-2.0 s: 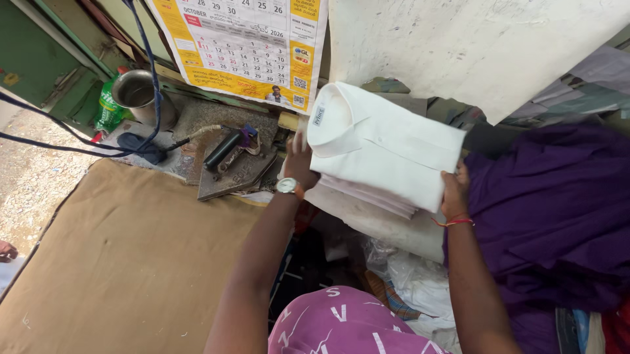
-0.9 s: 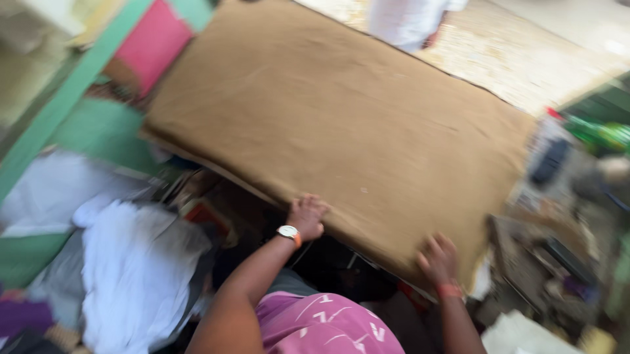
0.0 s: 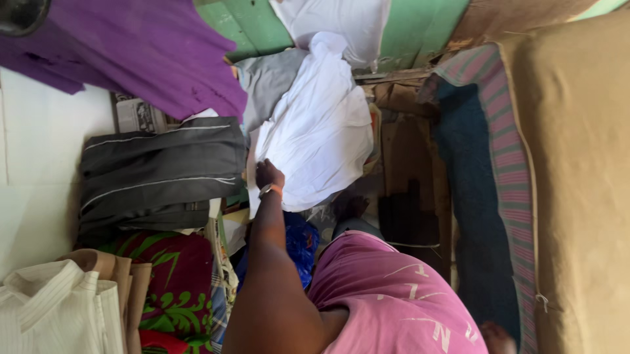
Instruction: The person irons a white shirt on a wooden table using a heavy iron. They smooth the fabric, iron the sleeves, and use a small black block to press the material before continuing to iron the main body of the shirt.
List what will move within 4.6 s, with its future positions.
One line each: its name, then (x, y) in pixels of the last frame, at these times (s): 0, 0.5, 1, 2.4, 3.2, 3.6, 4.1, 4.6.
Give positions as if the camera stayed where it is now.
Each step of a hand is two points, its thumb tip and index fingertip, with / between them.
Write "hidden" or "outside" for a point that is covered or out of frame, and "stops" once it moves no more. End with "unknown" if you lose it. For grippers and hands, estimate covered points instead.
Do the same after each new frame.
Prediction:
wrinkled white long-sleeved shirt: (315, 133) (317, 140) (318, 124) outside outside outside outside outside
left hand: (280, 168)/(271, 159) (273, 189)/(267, 185) (330, 144)/(332, 137) outside (502, 313)/(497, 308) (523, 281)/(546, 261) (513, 246)/(533, 232) (503, 250)/(525, 233)
right hand: (474, 306)/(476, 301) (460, 250)/(464, 243) (458, 260)/(464, 250) outside outside outside (588, 323)/(596, 318) (603, 291)/(604, 292)

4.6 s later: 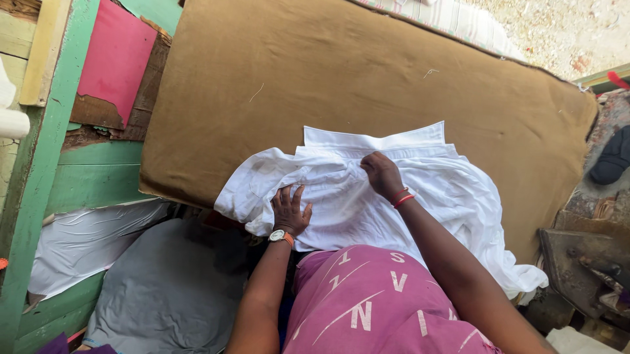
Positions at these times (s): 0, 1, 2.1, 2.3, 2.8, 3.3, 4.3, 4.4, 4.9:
wrinkled white long-sleeved shirt: (364, 197) (365, 207) (366, 205) (375, 199) (384, 194) (388, 201) (380, 259) (383, 290) (248, 177)
left hand: (310, 207)/(302, 186) (314, 206)/(305, 186) (321, 209)/(305, 185) (321, 208)/(306, 185) (324, 208)/(310, 184) (320, 203)/(307, 179) (273, 202)/(270, 201) (254, 209)/(251, 210) outside
right hand: (362, 166)/(364, 164) (344, 187)/(347, 186) (381, 180)/(382, 190) (389, 192)/(393, 200) (602, 106)/(602, 104) (444, 206)/(457, 179) (551, 229)/(551, 223) (600, 244)/(600, 243) (563, 26)/(562, 12)

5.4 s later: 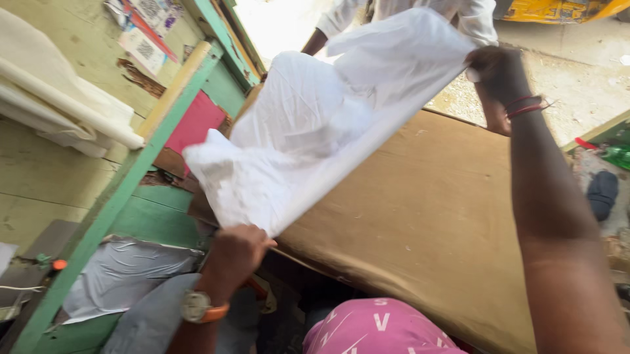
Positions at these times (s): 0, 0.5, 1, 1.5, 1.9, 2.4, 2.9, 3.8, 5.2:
wrinkled white long-sleeved shirt: (320, 123) (358, 175) (366, 177) (365, 175) (365, 176) (365, 176) (365, 176) (361, 162) (357, 179)
heavy metal iron with black handle: outside outside outside outside outside (571, 297) (446, 218) (444, 167) (437, 201)
left hand: (274, 245)/(259, 245) (381, 297)/(377, 292) (409, 267)/(416, 260) (408, 280)/(415, 267) (407, 282)/(415, 268) (406, 277)/(415, 266) (398, 272)/(404, 265) (382, 148)/(385, 148) (355, 290)/(368, 284)
right hand: (474, 71)/(471, 63) (490, 169)/(483, 168) (425, 202)/(428, 187) (453, 155)/(457, 139) (521, 240)/(530, 220) (570, 293)/(577, 286) (448, 207)/(462, 190) (451, 163)/(466, 151) (443, 191)/(464, 174)

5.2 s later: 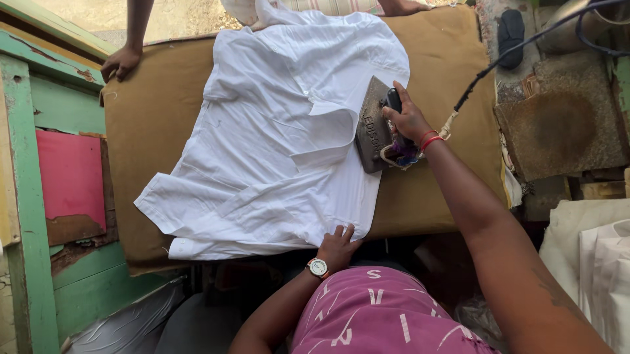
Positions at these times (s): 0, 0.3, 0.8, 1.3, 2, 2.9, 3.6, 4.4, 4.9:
wrinkled white long-sleeved shirt: (290, 143) (290, 143) (272, 140) (270, 125) (291, 130) (303, 137) (227, 170) (239, 193) (266, 218)
heavy metal iron with black handle: (382, 126) (381, 150) (357, 178) (352, 177) (358, 185) (522, 155) (552, 147) stops
left hand: (351, 255)/(359, 241) (347, 263)/(351, 251) (253, 183)/(249, 182) (258, 173)/(253, 164) (303, 167)/(300, 162) (370, 147)/(362, 141) (176, 226)/(165, 207) (330, 263)/(327, 236) (338, 268)/(335, 252)
right hand: (382, 110)/(394, 79) (387, 134)/(401, 107) (363, 171)/(381, 144) (359, 169)/(387, 152) (365, 171)/(388, 152) (527, 141)/(525, 115) (445, 184)/(448, 171) (339, 247)/(326, 223) (349, 258)/(347, 249)

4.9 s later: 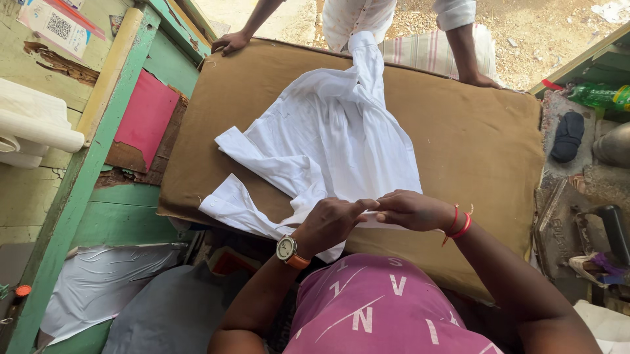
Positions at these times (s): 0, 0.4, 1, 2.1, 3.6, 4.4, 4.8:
wrinkled white long-sleeved shirt: (330, 157) (330, 156) (294, 139) (314, 141) (320, 145) (311, 142) (304, 138)
heavy metal iron with black handle: (583, 236) (583, 236) (583, 236) (583, 236) (566, 206) (445, 178) (440, 165)
left hand: (367, 220)/(372, 202) (342, 230)/(334, 218) (163, 185)/(167, 181) (410, 101)/(409, 103) (418, 216)/(417, 185) (401, 169)/(407, 166) (387, 101)/(382, 92)
right hand: (377, 219)/(376, 217) (413, 216)/(438, 197) (294, 173)/(307, 167) (426, 226)/(433, 233) (579, 196)/(593, 198) (452, 164)/(472, 155) (451, 149)/(476, 140)

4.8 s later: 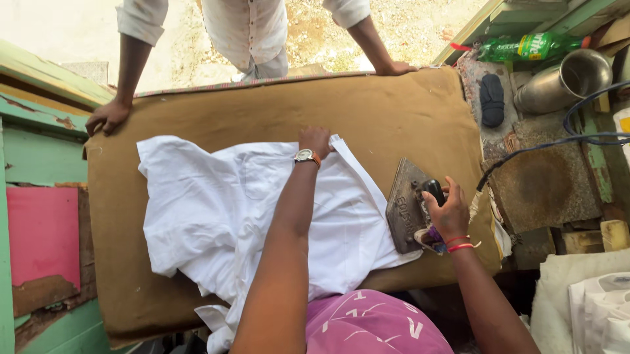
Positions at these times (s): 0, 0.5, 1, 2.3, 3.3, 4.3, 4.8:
wrinkled white long-sleeved shirt: (261, 221) (264, 214) (262, 222) (258, 224) (272, 229) stops
heavy metal iron with black handle: (415, 206) (412, 201) (412, 201) (412, 201) (388, 181) (360, 133) (396, 156)
left hand: (335, 146)/(326, 137) (338, 131)/(336, 128) (331, 122)/(333, 124) (342, 135)/(334, 130) (345, 134)/(323, 122) (308, 264)/(301, 255) (424, 246)/(425, 246)
right hand: (423, 194)/(445, 176) (351, 142)/(355, 133) (339, 127)/(338, 127) (343, 165)/(335, 143) (380, 181)/(394, 171) (349, 106)/(361, 93) (394, 134)/(385, 117)

